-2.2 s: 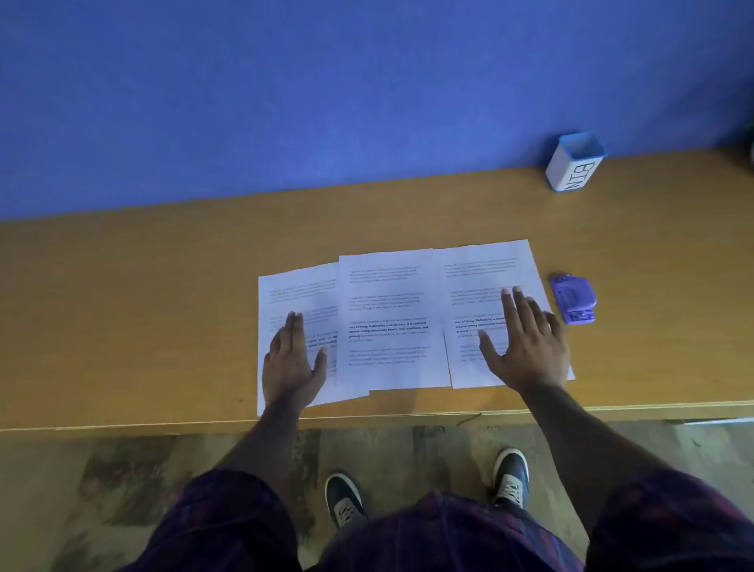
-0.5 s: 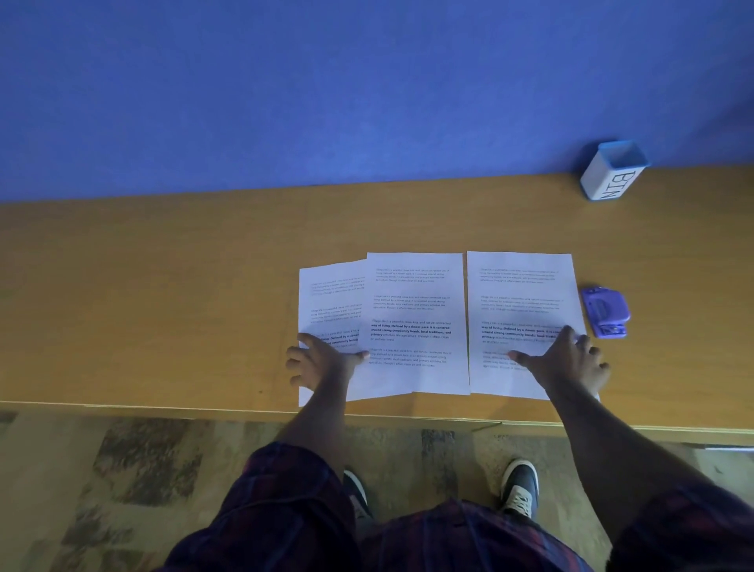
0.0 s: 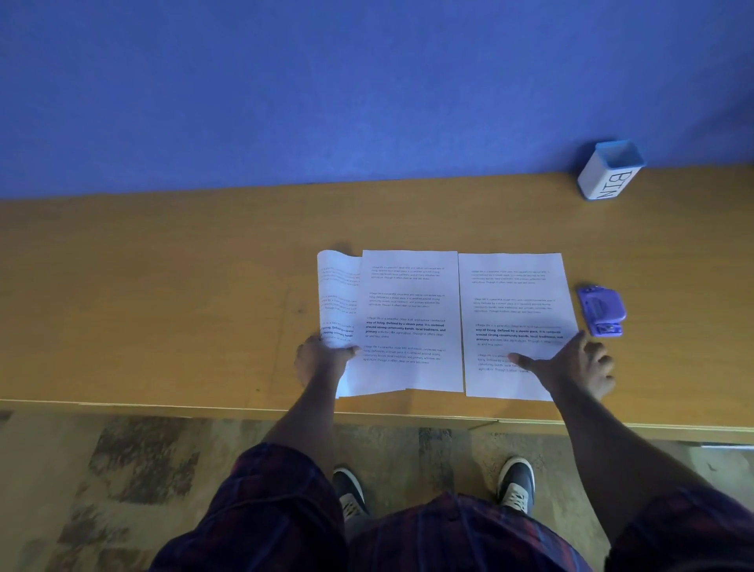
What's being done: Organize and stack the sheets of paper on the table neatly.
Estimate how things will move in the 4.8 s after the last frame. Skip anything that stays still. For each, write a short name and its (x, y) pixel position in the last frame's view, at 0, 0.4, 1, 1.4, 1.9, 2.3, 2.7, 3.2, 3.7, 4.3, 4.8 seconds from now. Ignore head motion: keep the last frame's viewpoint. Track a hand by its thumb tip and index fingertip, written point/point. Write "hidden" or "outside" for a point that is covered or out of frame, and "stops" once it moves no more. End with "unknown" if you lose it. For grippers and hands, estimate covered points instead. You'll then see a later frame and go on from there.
printed white paper sheet: (351, 323) (346, 323) (338, 317) (335, 319) (359, 316) (362, 317) (375, 316) (375, 314) (383, 319) (375, 315) (375, 308)
printed white paper sheet: (409, 318) (408, 318) (396, 313) (398, 313) (422, 315) (424, 313) (439, 314) (436, 292) (445, 295) (436, 308) (429, 301)
printed white paper sheet: (518, 323) (517, 323) (505, 327) (496, 331) (491, 328) (495, 326) (507, 326) (500, 331) (492, 343) (494, 323) (490, 316)
left hand: (362, 349)/(331, 344) (353, 350)/(339, 342) (353, 350)/(341, 338) (356, 355)/(344, 343) (360, 333)/(332, 335) (339, 353)/(330, 334) (356, 355)/(341, 335) (356, 357)/(346, 342) (363, 353)/(353, 337) (392, 348)/(356, 329) (413, 367)/(372, 331)
right hand: (506, 359)/(581, 340) (506, 362)/(574, 332) (503, 365)/(555, 334) (495, 365)/(547, 327) (488, 356)/(531, 337) (508, 324)/(537, 322) (523, 319)/(541, 325) (528, 336)/(523, 336) (476, 347)/(511, 316) (484, 336)/(528, 329) (474, 339)/(510, 321)

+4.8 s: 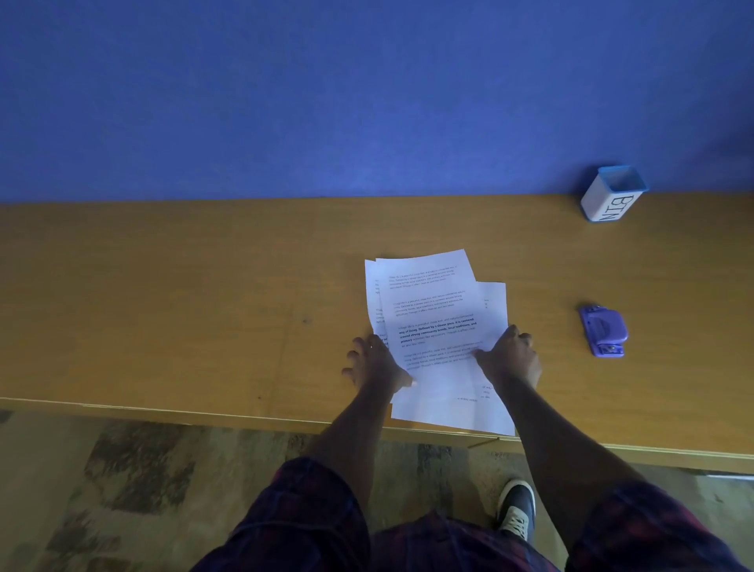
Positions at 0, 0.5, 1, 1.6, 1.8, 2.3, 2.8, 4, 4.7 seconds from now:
printed white paper sheet: (379, 321) (375, 318) (374, 317) (347, 264) hidden hidden hidden hidden hidden
printed white paper sheet: (432, 316) (427, 310) (426, 308) (419, 282) (412, 279) (430, 279) (436, 284) (414, 249) (431, 283)
printed white paper sheet: (492, 333) (482, 327) (483, 301) (484, 283) (489, 277) hidden hidden hidden hidden
left hand: (414, 381)/(375, 343) (406, 355)/(380, 340) (401, 358)/(378, 341) (395, 301)/(378, 290) (386, 273)/(377, 258) (412, 262)/(406, 236) (413, 291)/(407, 279) (404, 281)/(403, 271) (376, 284)/(371, 271)
right hand: (476, 355)/(513, 338) (464, 343)/(503, 332) (453, 333)/(468, 336) (461, 322)/(460, 307) (459, 320)/(456, 302) (450, 280)/(453, 263) (456, 287)/(459, 271) (453, 295)/(459, 285) (483, 290)/(486, 279)

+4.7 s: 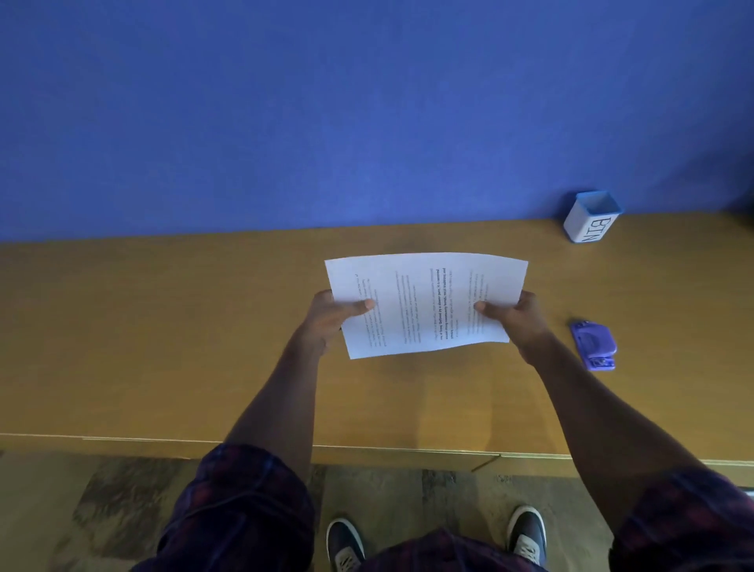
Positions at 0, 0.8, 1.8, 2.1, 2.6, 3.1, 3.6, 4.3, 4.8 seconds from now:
printed white paper sheet: (426, 303) (429, 318) (436, 279) (444, 283) (432, 310) (430, 305) (421, 320) (436, 274) (427, 318)
left hand: (375, 306)/(370, 294) (378, 329)/(373, 316) (401, 324)/(394, 315) (384, 296)/(387, 303) (405, 319)/(400, 306) (395, 318)/(391, 309) (382, 318)/(379, 309) (372, 294)/(371, 290) (372, 314)/(371, 303)
right hand: (476, 309)/(478, 298) (480, 324)/(482, 318) (457, 287)/(461, 276) (467, 289)/(471, 275) (459, 313)/(461, 303) (460, 314)/(465, 309) (469, 325)/(502, 303) (486, 292)/(488, 280) (481, 318)/(483, 308)

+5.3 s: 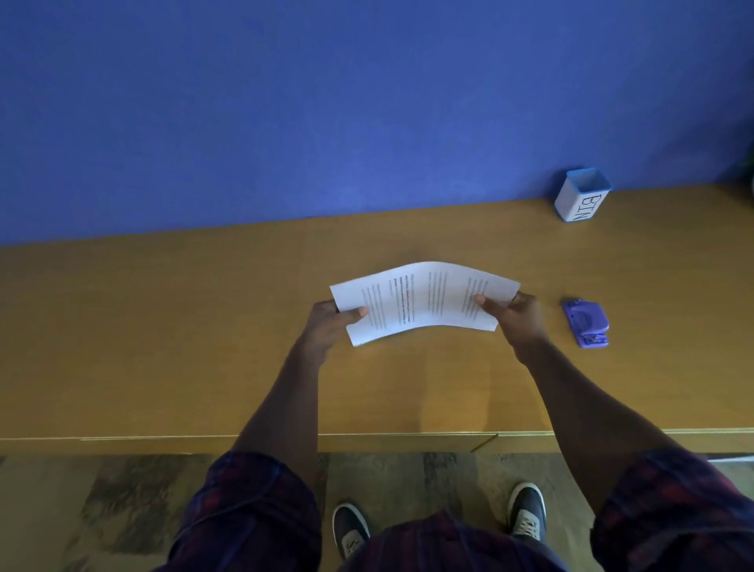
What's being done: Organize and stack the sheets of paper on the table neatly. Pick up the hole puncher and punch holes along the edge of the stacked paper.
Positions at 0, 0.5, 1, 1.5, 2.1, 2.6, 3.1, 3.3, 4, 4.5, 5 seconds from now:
printed white paper sheet: (423, 296) (410, 294) (421, 297) (424, 330) stops
left hand: (366, 314)/(365, 303) (367, 297)/(367, 298) (348, 307)/(366, 318) (369, 359)/(368, 353) (376, 352)/(364, 337) (391, 370)/(375, 333) (393, 371)/(378, 337) (404, 356)/(384, 332) (514, 340)/(516, 300) (564, 343)/(565, 295) (569, 350)/(565, 296)
right hand: (476, 298)/(476, 290) (473, 289)/(508, 284) (448, 316)/(447, 312) (461, 337)/(469, 321) (462, 358)/(475, 330) (445, 366)/(458, 331) (443, 367)/(457, 330) (449, 360)/(459, 329) (580, 345)/(572, 336) (584, 322)/(609, 325) (590, 328)/(591, 329)

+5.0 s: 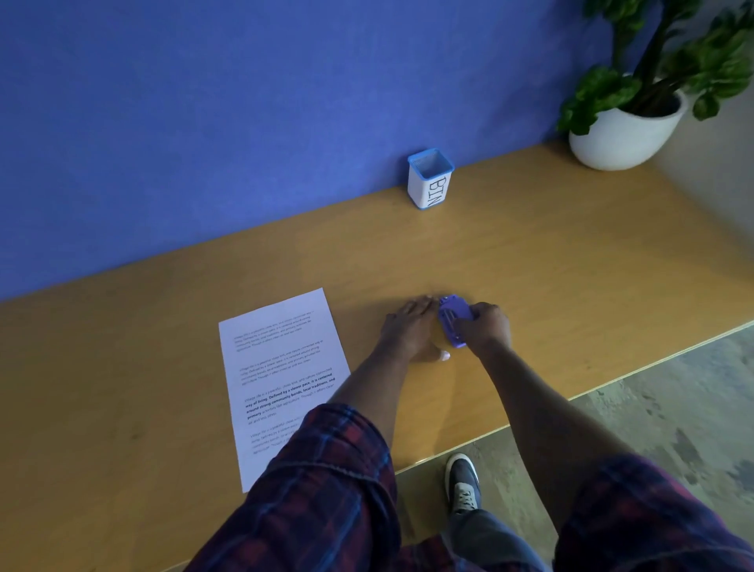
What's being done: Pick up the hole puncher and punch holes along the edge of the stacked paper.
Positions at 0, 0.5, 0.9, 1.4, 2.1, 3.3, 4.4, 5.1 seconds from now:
printed white paper sheet: (286, 381) (286, 381) (286, 381) (286, 381) (286, 381) (285, 386) (299, 381) (302, 384)
purple hole puncher: (456, 320) (399, 325) (357, 349) (354, 359) (356, 358) (349, 369) (354, 363) (353, 364)
left hand: (447, 355)/(433, 295) (390, 335)/(385, 314) (332, 351)/(326, 350) (278, 401)/(212, 410) (283, 403)/(226, 411) (262, 407)/(252, 404) (276, 400)/(268, 392) (277, 404)/(270, 399)
right hand: (461, 326)/(462, 324) (397, 328)/(413, 335) (361, 349)/(376, 359) (361, 356)/(374, 366) (359, 358)/(373, 364) (364, 354)/(370, 375) (364, 352)/(366, 351) (362, 353)/(363, 354)

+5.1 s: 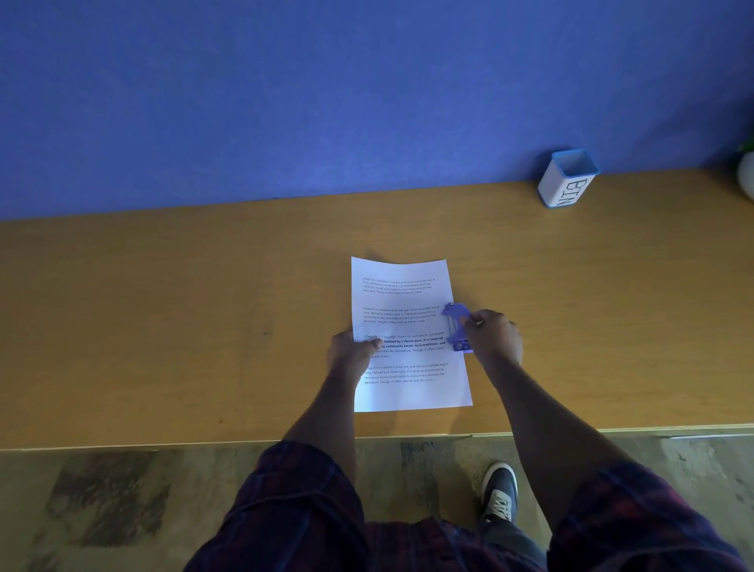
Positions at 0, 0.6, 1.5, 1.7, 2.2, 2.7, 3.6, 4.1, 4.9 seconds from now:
printed white paper sheet: (406, 331) (406, 333) (407, 332) (407, 331) (409, 332) (407, 331) (408, 331) (408, 331) (388, 326)
purple hole puncher: (459, 327) (459, 327) (459, 328) (459, 327) (459, 327) (459, 326) (458, 327) (457, 326) (481, 328)
left hand: (381, 342)/(374, 337) (375, 328)/(371, 329) (375, 333)/(364, 334) (375, 333)/(365, 335) (375, 334)/(367, 335) (375, 334)/(367, 335) (374, 332)/(368, 330) (374, 332)/(368, 329) (351, 334)/(350, 328)
right hand: (467, 320)/(467, 323) (466, 321)/(471, 330) (461, 324)/(476, 322) (457, 322)/(480, 327) (460, 324)/(480, 319) (456, 322)/(480, 332) (462, 321)/(469, 329) (463, 321)/(469, 328) (490, 318)/(490, 314)

